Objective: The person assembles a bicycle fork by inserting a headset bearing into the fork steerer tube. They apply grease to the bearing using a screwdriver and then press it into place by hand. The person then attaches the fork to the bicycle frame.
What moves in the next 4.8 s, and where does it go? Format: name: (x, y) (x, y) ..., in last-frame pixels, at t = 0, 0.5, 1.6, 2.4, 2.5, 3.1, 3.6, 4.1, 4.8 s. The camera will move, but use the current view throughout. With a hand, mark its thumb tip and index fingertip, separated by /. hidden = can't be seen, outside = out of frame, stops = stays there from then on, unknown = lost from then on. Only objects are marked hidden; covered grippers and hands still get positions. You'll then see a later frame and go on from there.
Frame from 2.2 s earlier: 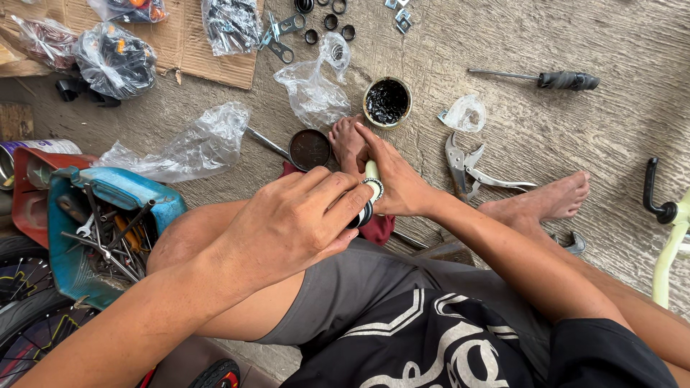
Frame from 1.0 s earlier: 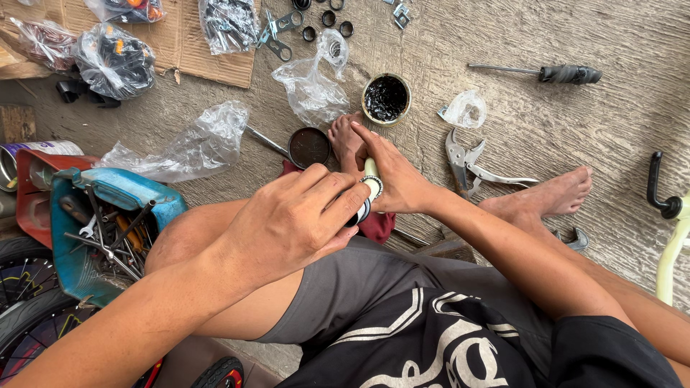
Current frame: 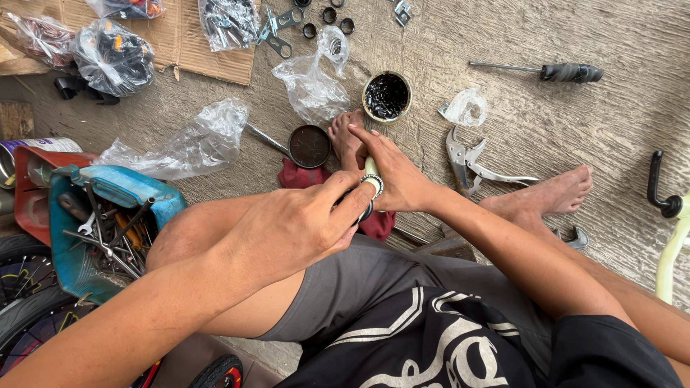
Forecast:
cream bicycle fork: (370, 175) (370, 175) (371, 176) (394, 195) (398, 193) (396, 186) (382, 188) stops
black headset cup ring: (364, 207) (365, 207) (366, 206) (395, 186) (398, 183) (391, 174) (382, 178) (380, 182) (388, 194)
left hand: (349, 223)/(364, 185) (348, 224)/(370, 179) (351, 237)/(397, 162) (382, 220)/(403, 151) (386, 213)/(404, 147) (386, 205)/(385, 136) (383, 198)/(375, 140) (379, 198)/(376, 145) (379, 216)/(386, 183)
right hand: (358, 206)/(353, 125) (358, 203)/(354, 125) (356, 204)/(356, 125) (369, 209)/(374, 119) (372, 202)/(376, 115) (369, 202)/(383, 108) (364, 203)/(380, 109) (363, 207)/(384, 115) (373, 214)/(383, 124)

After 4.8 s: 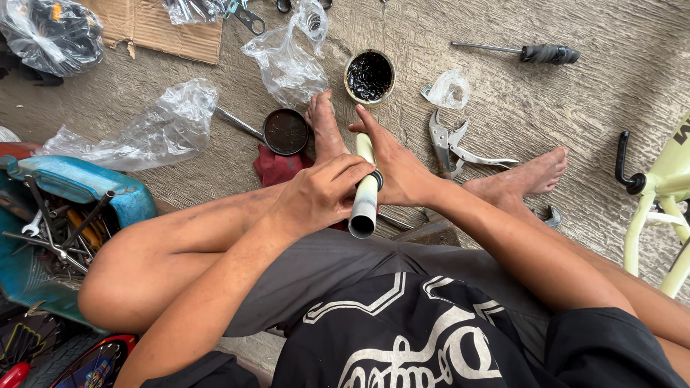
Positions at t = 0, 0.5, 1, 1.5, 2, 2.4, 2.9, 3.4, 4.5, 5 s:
cream bicycle fork: (367, 178) (352, 150) (352, 109) outside hidden hidden hidden hidden hidden hidden
black headset cup ring: (372, 179) (354, 148) (348, 103) outside hidden hidden hidden hidden hidden hidden
left hand: (362, 202)/(371, 167) (351, 171)/(348, 137) (341, 127)/(345, 78) (398, 47)/outside unknown
right hand: (356, 201)/(364, 104) (351, 181)/(376, 110) (367, 142)/(356, 92) (379, 79)/outside unknown

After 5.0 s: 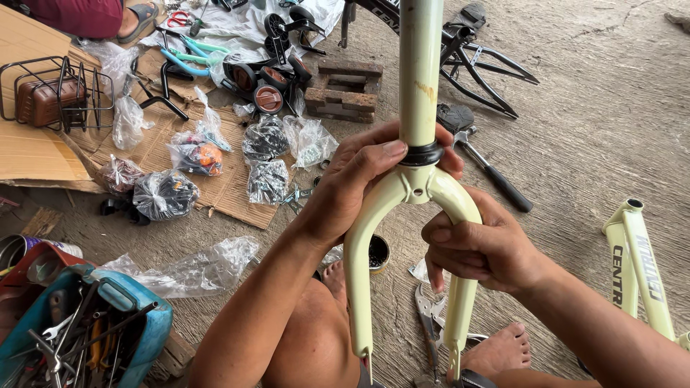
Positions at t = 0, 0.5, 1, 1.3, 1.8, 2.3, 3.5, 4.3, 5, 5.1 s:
cream bicycle fork: (418, 175) (422, 181) (425, 191) (424, 195) (426, 194) (431, 198) (423, 198) (433, 191) (457, 192) (453, 199)
black headset cup ring: (419, 154) (426, 161) (426, 170) (425, 176) (425, 172) (436, 177) (422, 178) (434, 174) (459, 176) (453, 184)
dark red rag: (355, 350) (355, 350) (355, 350) (355, 350) (355, 350) (355, 350) (355, 350) (355, 350) (300, 319) (301, 325)
left hand: (402, 154)/(448, 143) (411, 163)/(454, 150) (415, 175)/(455, 161) (409, 179)/(453, 165) (394, 160)/(445, 153) (425, 179)/(453, 165) (374, 160)/(449, 155) (325, 136)/(327, 100) (295, 310)/(292, 311) (285, 297)/(290, 298)
right hand: (442, 232)/(423, 202) (446, 238)/(429, 204) (447, 245)/(441, 220) (455, 243)/(438, 202) (455, 248)/(434, 164) (458, 249)/(448, 158) (455, 248)/(435, 184) (457, 239)/(452, 150) (479, 236)/(474, 159) (474, 239)/(470, 165)

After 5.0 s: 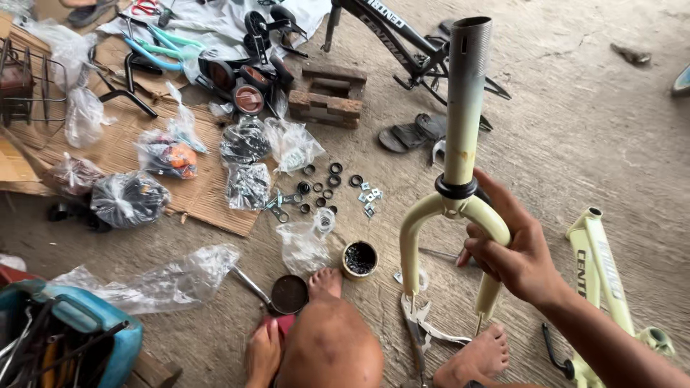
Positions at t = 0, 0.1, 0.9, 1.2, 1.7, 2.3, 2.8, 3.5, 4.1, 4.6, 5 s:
cream bicycle fork: (454, 203) (449, 210) (373, 243) (376, 258) (396, 184) (421, 246) (434, 247) (491, 223) (526, 242) (407, 251) (383, 269)
black headset cup ring: (456, 188) (450, 195) (372, 226) (382, 201) (397, 163) (407, 201) (265, 180) (328, 210) (364, 227) stops
dark red rag: (278, 329) (281, 336) (377, 196) (397, 221) (369, 173) (431, 176) (252, 158) (273, 272) (162, 344) (203, 312) (203, 312)
left hand: (274, 320)/(270, 321) (265, 307)/(269, 308) (372, 216)/(357, 192) (368, 262)/(364, 230) (384, 148)/(378, 144) (396, 178)/(394, 146) (115, 76)/(114, 70) (223, 242)/(229, 253) (104, 346)/(89, 342) (391, 277)/(374, 225) (397, 292)/(382, 242)
right hand: (475, 246)/(470, 171) (471, 248)/(466, 177) (398, 268)/(394, 207) (416, 268)/(401, 242) (417, 206)/(423, 163) (389, 296)/(377, 293) (398, 300)/(381, 261) (408, 277)/(380, 239) (440, 272)/(429, 249) (350, 257)/(344, 236) (336, 250)/(332, 224)

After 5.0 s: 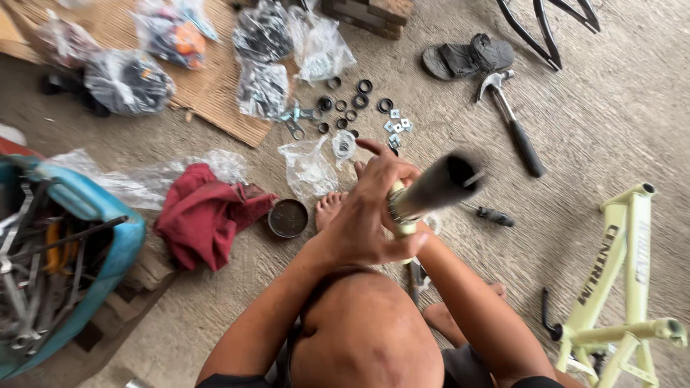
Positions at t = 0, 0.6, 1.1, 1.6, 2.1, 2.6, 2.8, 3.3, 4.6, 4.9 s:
cream bicycle fork: (408, 207) (325, 160) (356, 184) (365, 195) (346, 208) (345, 219) (348, 216) (360, 203) stops
black headset cup ring: (388, 155) (388, 155) (388, 155) (388, 155) (388, 155) (391, 160) (389, 154) (350, 140) (346, 192) (345, 191)
left hand: (422, 236)/(416, 176) (348, 183)/(352, 140) (373, 204)/(346, 155) (374, 212)/(349, 169) (362, 220)/(335, 178) (363, 228)/(332, 184) (364, 224)/(332, 181) (375, 213)/(344, 171) (379, 210)/(343, 170) (386, 215)/(347, 172)
right hand: (356, 176)/(356, 145) (380, 140)/(390, 91) (349, 181)/(358, 156) (349, 185)/(360, 155) (412, 167)/(419, 147) (382, 170)/(402, 156) (382, 164)/(394, 150) (400, 189)/(407, 147) (374, 205)/(390, 157) (365, 219)/(364, 185)

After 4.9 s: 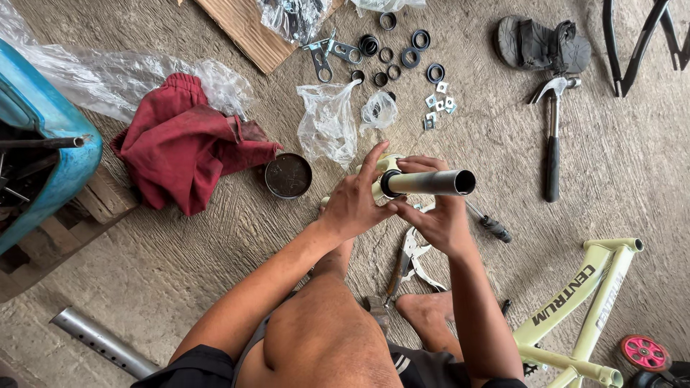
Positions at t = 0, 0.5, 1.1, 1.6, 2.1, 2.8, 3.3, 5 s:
cream bicycle fork: (388, 183) (384, 182) (349, 188) (337, 188) (334, 199) (335, 176) (338, 177) (344, 207)
black headset cup ring: (390, 183) (389, 184) hidden hidden hidden (356, 182) (357, 183) hidden
left hand: (405, 204)/(380, 142) (394, 221)/(383, 144) (367, 184)/(375, 167) (355, 178)/(367, 169) (353, 187)/(362, 178) (357, 179)/(362, 150) (357, 179)/(360, 150) (317, 219)/(319, 200)
right hand: (389, 208)/(400, 170) (379, 199)/(392, 170) (377, 211)/(405, 177) (510, 261)/(537, 249) unknown

